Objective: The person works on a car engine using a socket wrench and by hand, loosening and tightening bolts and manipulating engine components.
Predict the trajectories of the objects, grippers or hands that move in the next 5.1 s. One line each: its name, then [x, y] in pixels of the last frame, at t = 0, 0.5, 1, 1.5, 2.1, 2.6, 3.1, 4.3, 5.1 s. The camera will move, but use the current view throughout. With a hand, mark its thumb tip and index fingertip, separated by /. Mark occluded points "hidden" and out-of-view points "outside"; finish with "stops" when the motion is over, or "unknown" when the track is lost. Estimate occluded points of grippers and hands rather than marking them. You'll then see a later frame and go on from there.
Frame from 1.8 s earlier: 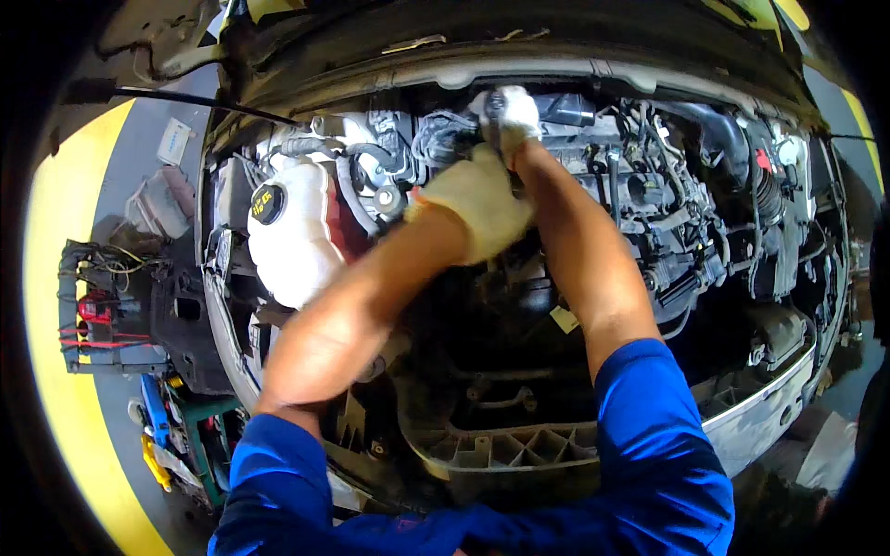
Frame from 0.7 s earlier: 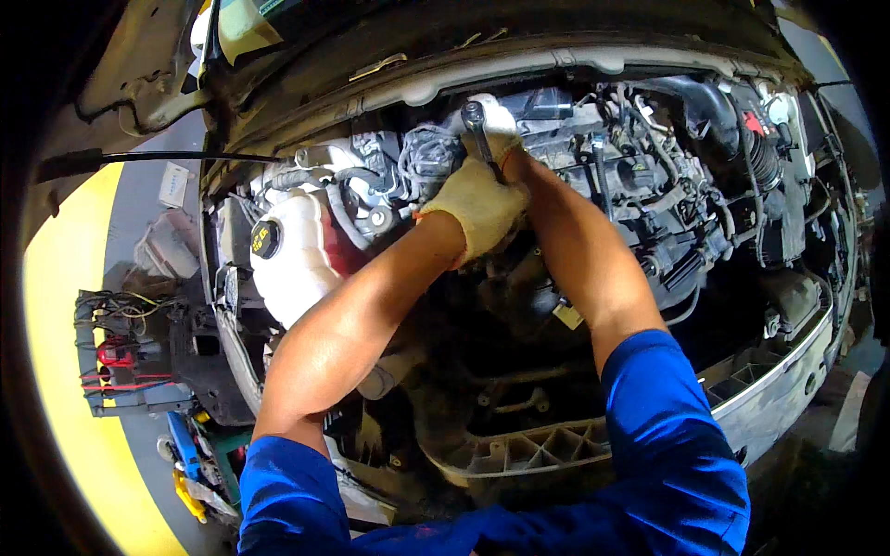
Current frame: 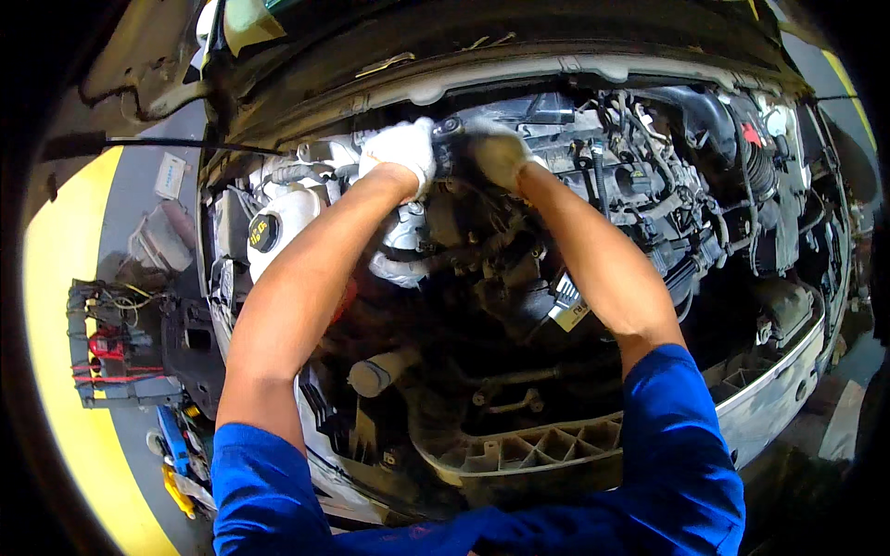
chrome ratchet wrench with dark handle: [417, 139] [433, 130] [414, 133] [432, 128] [439, 130] [446, 133] [399, 297] [422, 361] [434, 361]
metal socket extension bar: [456, 153] [464, 150] [470, 148] [464, 142] [467, 144] [470, 147] [480, 132] [476, 145] [499, 151]
left hand: [432, 151]/[422, 138] [458, 150]/[455, 138] [462, 125]/[454, 115] [465, 125]/[458, 114] [476, 137]/[466, 132] [479, 118]/[486, 141] [386, 219]/[405, 240] [405, 330]/[433, 351] [418, 335]/[442, 355]
right hand: [469, 152]/[468, 144] [464, 155]/[468, 148] [471, 157]/[476, 149] [471, 158]/[474, 154] [467, 152]/[470, 144] [459, 153]/[475, 142] [474, 137]/[491, 139] [470, 99]/[472, 112] [481, 88]/[478, 99]

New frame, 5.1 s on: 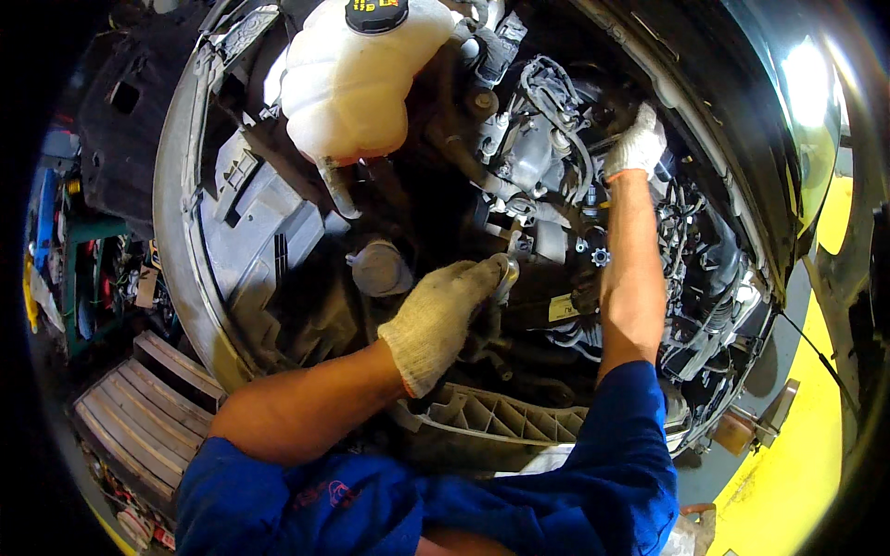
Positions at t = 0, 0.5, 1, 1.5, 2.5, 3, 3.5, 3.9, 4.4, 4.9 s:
chrome ratchet wrench with dark handle: [494, 299] [493, 300] [494, 300] [461, 299] [477, 170] [511, 298] [513, 295] [516, 294] [525, 296] [525, 294]
metal socket extension bar: [601, 145] [597, 135] [606, 131] [588, 116] [610, 116] [607, 119] [585, 118] [592, 116] [602, 142] [607, 141]
left hand: [494, 262]/[503, 297] [495, 269]/[503, 302] [499, 265]/[504, 302] [513, 284]/[496, 282] [508, 168]/[495, 158] [544, 299]/[535, 286] [543, 309]/[533, 297] [541, 306]/[533, 298] [549, 315]/[540, 306] [548, 312]/[542, 303]
right hand: [641, 99]/[628, 101] [642, 102]/[627, 107] [639, 99]/[628, 102] [610, 87]/[602, 100] [620, 94]/[613, 103] [616, 92]/[618, 97] [610, 84]/[599, 92] [610, 87]/[601, 92] [615, 128]/[619, 120] [618, 132]/[620, 126]

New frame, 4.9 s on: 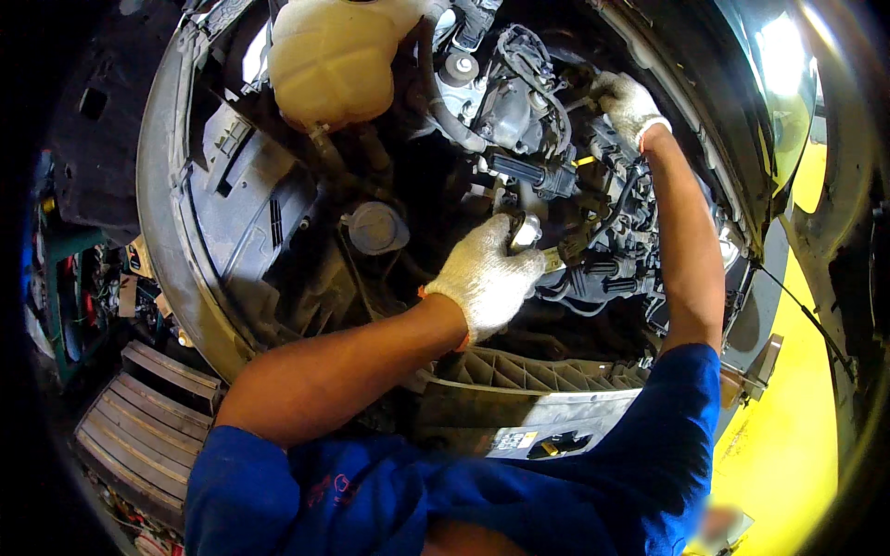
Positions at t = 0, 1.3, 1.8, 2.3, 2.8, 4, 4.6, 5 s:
chrome ratchet wrench with dark handle: [517, 245] [525, 244] [525, 247] [522, 247] [524, 247] [473, 285] [484, 285] [487, 268]
left hand: [541, 260]/[534, 252] [540, 261]/[535, 248] [540, 262]/[532, 251] [539, 263]/[532, 253] [541, 263]/[532, 256] [513, 258]/[507, 247] [523, 268]/[518, 259] [522, 263]/[515, 254]
right hand: [593, 93]/[593, 88] [609, 84]/[611, 84] [604, 86]/[610, 87] [603, 93]/[607, 88] [601, 89]/[601, 84] [596, 97]/[588, 86] [604, 96]/[601, 92] [590, 97]/[583, 88]

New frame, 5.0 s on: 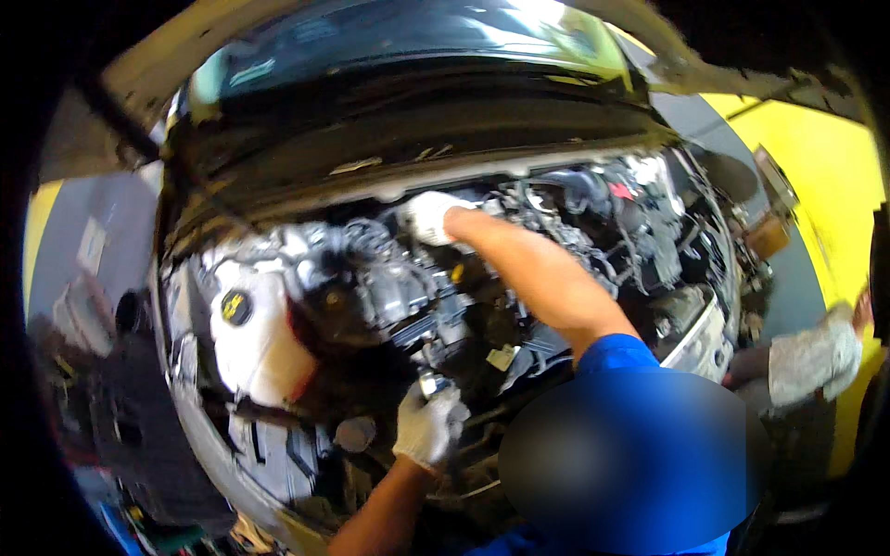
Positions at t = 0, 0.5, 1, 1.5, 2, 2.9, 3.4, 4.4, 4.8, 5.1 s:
chrome ratchet wrench with dark handle: [437, 410] [431, 423] [430, 423] [433, 418] [436, 430] [442, 420] stops
metal socket extension bar: hidden hidden hidden hidden [397, 255] [425, 241] [421, 243] stops
right hand: [418, 231]/[413, 227] [423, 230]/[416, 222] [415, 227]/[409, 223] [418, 232]/[408, 224] [393, 243]/[398, 231] [427, 214]/[428, 211] [423, 220]/[421, 216] [422, 224]/[417, 215] [416, 223]/[419, 221] [419, 218]/[419, 211]

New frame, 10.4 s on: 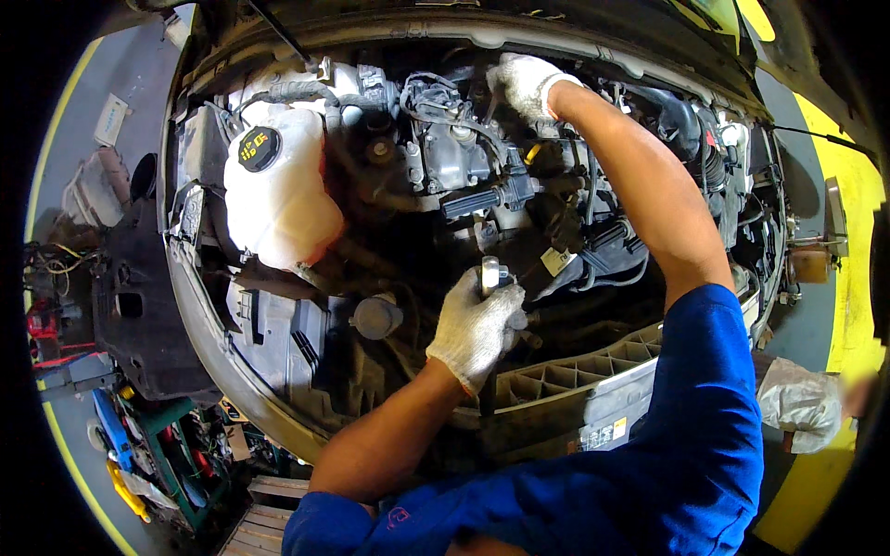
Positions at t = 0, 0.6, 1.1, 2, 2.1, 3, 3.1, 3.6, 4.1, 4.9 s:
chrome ratchet wrench with dark handle: [491, 318] [489, 319] [490, 318] [491, 312] [488, 313] [473, 331] [472, 332] [472, 334] [479, 329] [483, 320]
left hand: [519, 288]/[514, 283] [518, 287]/[512, 285] [517, 289]/[513, 286] [517, 287]/[512, 284] [516, 288]/[512, 284] [492, 282]/[487, 274] [491, 282]/[487, 276] [492, 284]/[489, 276] [500, 282]/[497, 277] [506, 287]/[502, 278]
right hand: [502, 96]/[496, 87] [500, 85]/[499, 78] [497, 92]/[494, 81] [501, 89]/[503, 81] [508, 84]/[512, 78] [496, 101]/[484, 95] [495, 99]/[485, 94] [505, 94]/[496, 88] [499, 100]/[486, 95] [485, 131]/[483, 124]

